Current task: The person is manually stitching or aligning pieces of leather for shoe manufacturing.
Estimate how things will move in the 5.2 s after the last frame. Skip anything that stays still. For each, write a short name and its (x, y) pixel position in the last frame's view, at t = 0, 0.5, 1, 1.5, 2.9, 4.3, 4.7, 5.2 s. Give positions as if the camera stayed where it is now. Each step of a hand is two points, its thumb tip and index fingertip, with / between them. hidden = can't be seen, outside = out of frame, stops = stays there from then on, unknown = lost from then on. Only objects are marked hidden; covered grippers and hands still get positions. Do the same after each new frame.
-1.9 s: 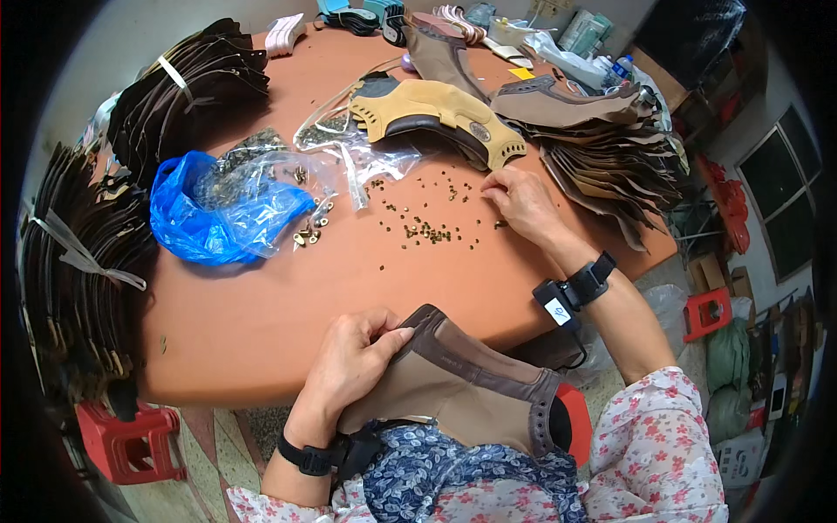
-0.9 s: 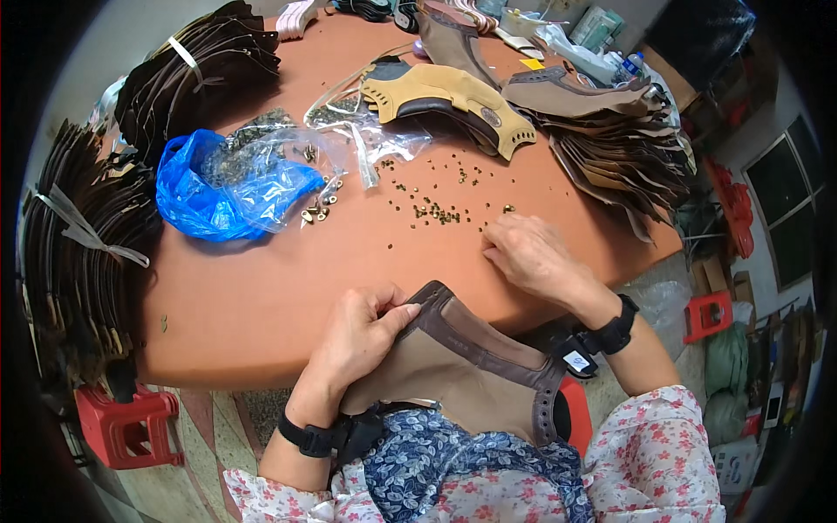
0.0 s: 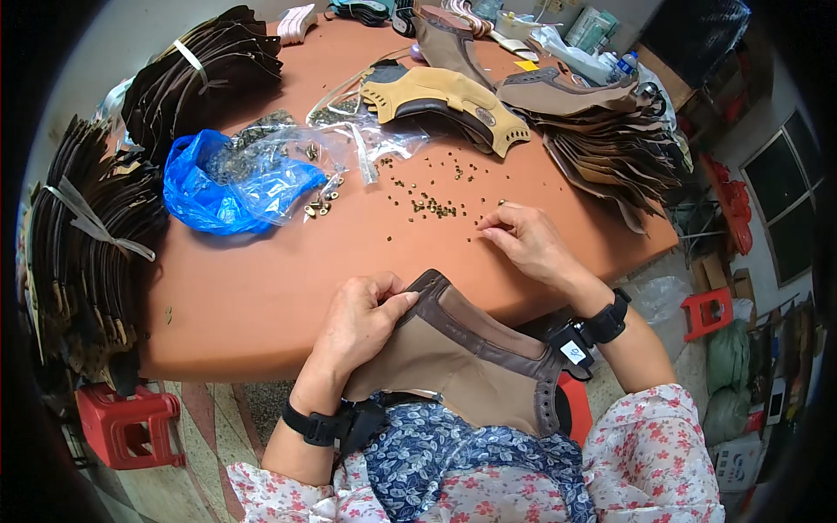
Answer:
brown-lined leather shoe upper: (462, 360) (461, 360) (461, 361) (461, 359) (445, 364) stops
small brass rivet: (469, 239) (466, 239) (460, 237) (463, 241) (422, 297) stops
right hand: (486, 235)/(483, 231) (471, 238)/(474, 234) (478, 238)/(477, 234) (468, 240)/(472, 235) (434, 295)/(440, 290) (434, 295)/(437, 287) stops

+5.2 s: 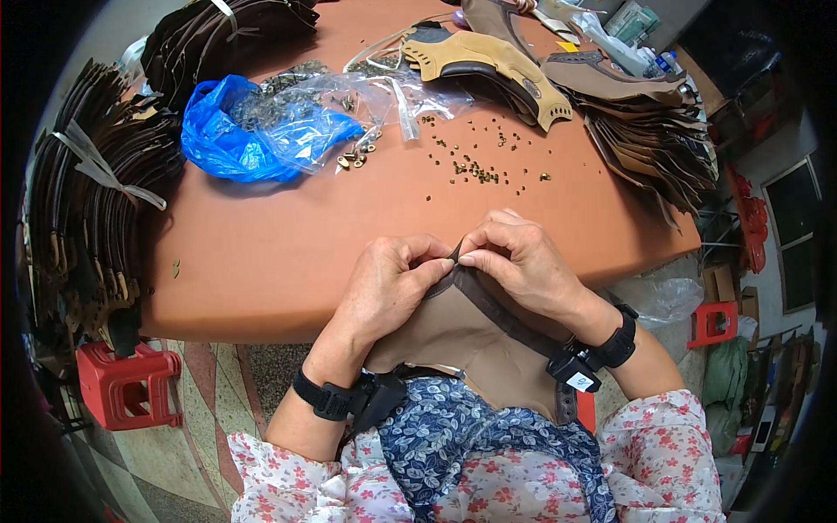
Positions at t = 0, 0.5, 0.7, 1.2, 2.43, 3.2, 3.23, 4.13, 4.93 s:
brown-lined leather shoe upper: (473, 337) (472, 337) (474, 337) (485, 341) (458, 318) (441, 319) (443, 318) (455, 309) (453, 297)
small brass rivet: hidden hidden hidden hidden hidden hidden hidden (505, 117) (538, 196)
left hand: (447, 265)/(452, 263) (444, 265)/(449, 265) (446, 263)/(450, 263) (433, 262)/(439, 260) (431, 260)/(437, 256) (431, 282)/(433, 279) (431, 282)/(433, 279) (419, 268)/(416, 268) (422, 252)/(424, 253)
right hand: (470, 259)/(472, 253) (461, 260)/(460, 240) (472, 253)/(468, 230) (571, 363)/(572, 338) (560, 210)/(552, 209) (573, 210)/(566, 211) (572, 210)/(565, 211) (510, 125)/(508, 123) (546, 206)/(549, 205)

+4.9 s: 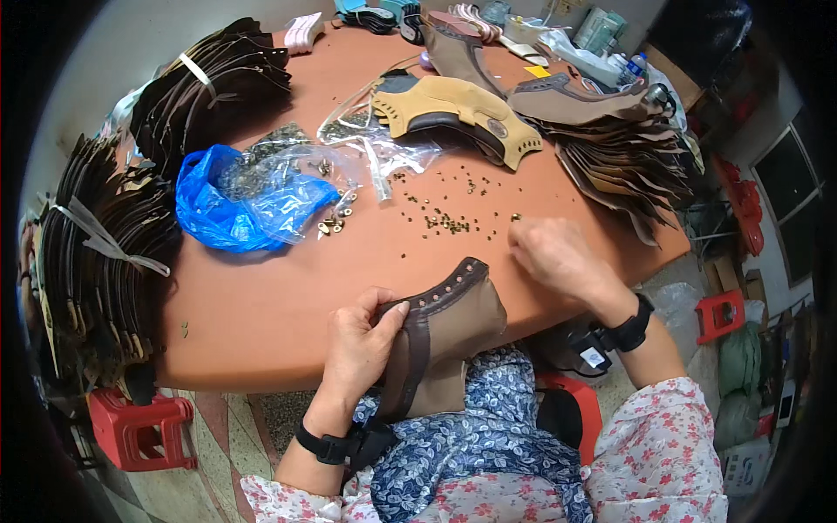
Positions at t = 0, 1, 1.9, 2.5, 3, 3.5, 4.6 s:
brown-lined leather shoe upper: (434, 343) (439, 347) (435, 344) (424, 368) stops
small brass rivet: (510, 235) (493, 247) (504, 254) (418, 309) (413, 315) stops
right hand: (519, 245)/(522, 242) (505, 257)/(503, 248) (510, 254)/(514, 249) (429, 314)/(435, 309) (423, 315)/(431, 312) (421, 305)/(433, 296) (420, 312)/(426, 305)

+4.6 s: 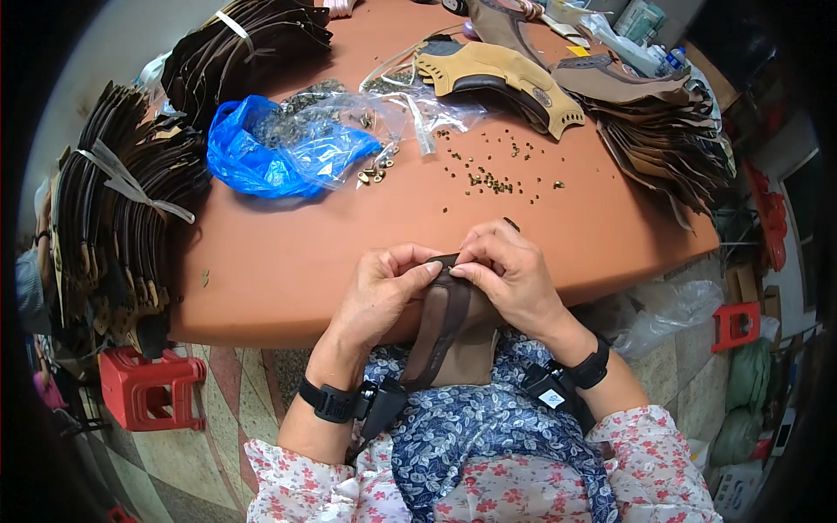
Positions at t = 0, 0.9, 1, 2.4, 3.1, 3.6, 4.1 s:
brown-lined leather shoe upper: (458, 329) (460, 329) (461, 329) (458, 333) (459, 332) (465, 327) (471, 315)
right hand: (459, 269)/(465, 263) (469, 271)/(473, 266) (468, 271)/(472, 267) (456, 264)/(459, 255) (456, 266)/(453, 256) (462, 268)/(462, 256) (555, 164)/(553, 161)

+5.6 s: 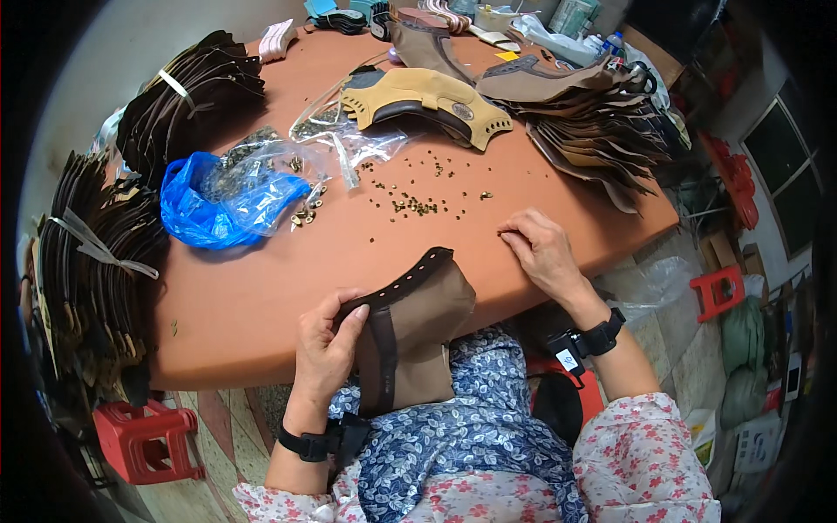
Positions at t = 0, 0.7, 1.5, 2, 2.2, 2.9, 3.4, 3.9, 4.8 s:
brown-lined leather shoe upper: (411, 340) (412, 335) (411, 336) (400, 346) (392, 358) stops
small brass rivet: (498, 233) (498, 234) (500, 232) (417, 292) (372, 299) (366, 301) (365, 299) (362, 296) (369, 295)
right hand: (507, 235)/(508, 231) (504, 236)/(508, 234) (506, 234)/(511, 231) (431, 291)/(433, 286) (388, 299)/(387, 296) (375, 296)/(380, 292) (370, 293)/(375, 281) stops

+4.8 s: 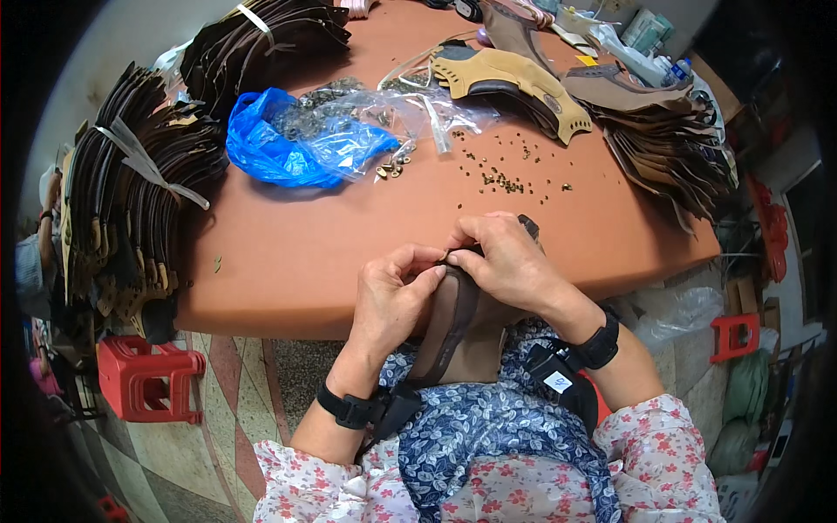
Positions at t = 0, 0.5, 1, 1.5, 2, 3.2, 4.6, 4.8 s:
brown-lined leather shoe upper: (467, 329) (482, 312) (471, 263) (528, 195) (639, 83) (645, 91) stops
tan leather shoe upper with brown lining: (523, 79) (523, 79) (523, 79) (523, 79) (523, 79) (530, 18) (498, 346) (496, 340)
left hand: (439, 268)/(444, 257) (433, 265)/(437, 260) (354, 229)/(352, 218) (365, 219)/(346, 187) (410, 269)/(411, 253) (419, 267)/(421, 253) (449, 278)/(444, 281) (444, 270)/(442, 274)
right hand: (454, 256)/(455, 243) (529, 270)/(540, 229) (518, 325)/(525, 277) (600, 231)/(586, 213) (618, 88)/(630, 87) (590, 72)/(596, 62) (550, 287)/(543, 279) (557, 181)/(556, 178)

